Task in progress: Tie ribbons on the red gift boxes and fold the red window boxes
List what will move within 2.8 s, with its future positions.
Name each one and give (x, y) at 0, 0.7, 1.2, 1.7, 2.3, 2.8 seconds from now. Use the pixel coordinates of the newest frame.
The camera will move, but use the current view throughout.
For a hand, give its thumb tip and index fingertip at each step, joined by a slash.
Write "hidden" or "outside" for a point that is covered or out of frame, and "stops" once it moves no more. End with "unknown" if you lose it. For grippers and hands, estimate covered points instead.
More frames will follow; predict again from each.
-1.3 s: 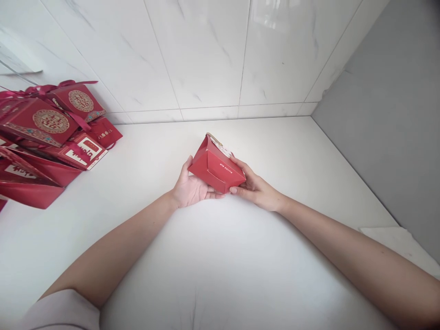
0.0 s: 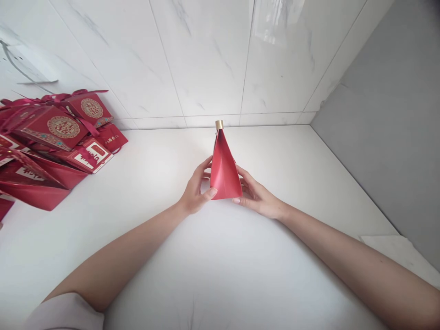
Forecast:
red window gift box with gold clasp: (225, 170) (223, 176) (224, 163) (223, 164) (220, 179) (221, 176)
left hand: (217, 189)/(215, 159) (214, 177)/(211, 165) (211, 171)/(214, 162) (211, 173)/(214, 162) (208, 176)/(216, 171) (209, 175)/(217, 169)
right hand: (234, 200)/(229, 163) (246, 183)/(238, 160) (243, 175)/(239, 154) (242, 179)/(236, 159) (232, 201)/(229, 174) (231, 200)/(228, 173)

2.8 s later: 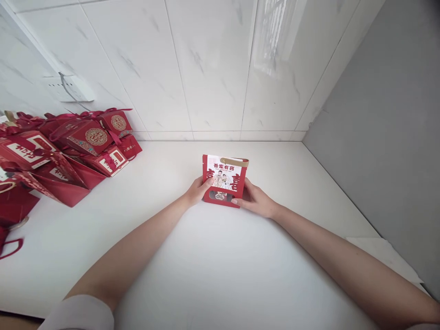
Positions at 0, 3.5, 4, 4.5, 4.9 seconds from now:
red window gift box with gold clasp: (224, 181) (212, 154) (214, 157) (205, 152) (211, 160)
left hand: (214, 178)/(221, 176) (205, 164)/(206, 162) (201, 163)/(208, 161) (194, 159)/(204, 159) (196, 164)/(213, 177)

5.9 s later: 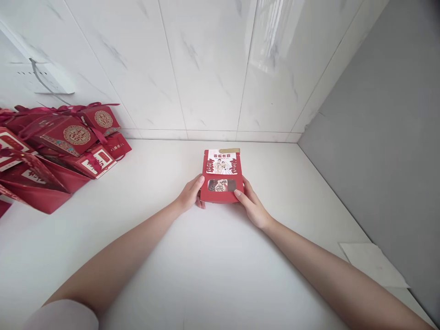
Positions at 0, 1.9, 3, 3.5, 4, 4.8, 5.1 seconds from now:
red window gift box with gold clasp: (222, 176) (223, 178) (216, 177) (213, 173) (206, 179) (218, 184) (224, 174)
right hand: (235, 189)/(236, 173) (237, 200)/(231, 186) outside unknown

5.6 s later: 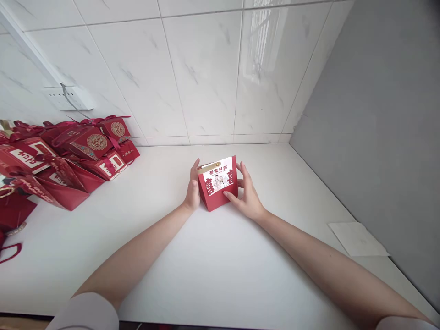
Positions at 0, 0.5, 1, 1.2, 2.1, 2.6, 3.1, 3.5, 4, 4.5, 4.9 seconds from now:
left hand: (194, 178)/(201, 160) (200, 171)/(212, 167) (200, 169)/(214, 168) (200, 170)/(214, 168) (200, 169)/(214, 168) (200, 169)/(214, 168) (202, 168)/(203, 162) (203, 169)/(213, 170) stops
right hand: (226, 193)/(241, 162) (223, 192)/(228, 173) (223, 193)/(227, 174) (224, 193)/(227, 174) (224, 194)/(227, 175) (224, 194)/(227, 174) (224, 197)/(235, 165) (222, 199)/(223, 175) (222, 200)/(224, 177) unknown

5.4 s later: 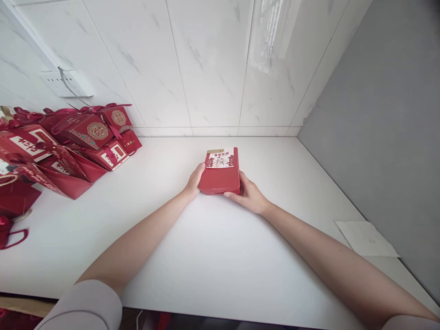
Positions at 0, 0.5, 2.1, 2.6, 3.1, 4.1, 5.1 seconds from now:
red window gift box with gold clasp: (221, 171) (222, 168) (223, 166) (219, 158) (217, 155) (212, 159) (226, 167)
white paper tissue: (366, 238) (366, 238) (366, 238) (366, 238) (366, 238) (372, 234) (341, 202)
left hand: (207, 161)/(216, 163) (206, 162)/(214, 159) (225, 187)/(205, 152) (227, 183)/(194, 148) (225, 182)/(194, 148) (197, 162)/(213, 157) (219, 177)/(218, 158)
right hand: (225, 194)/(228, 170) (226, 194)/(230, 167) (228, 194)/(226, 173) (228, 194)/(223, 185) (248, 197)/(242, 179) (326, 218)/(335, 200) (225, 181)/(226, 156)

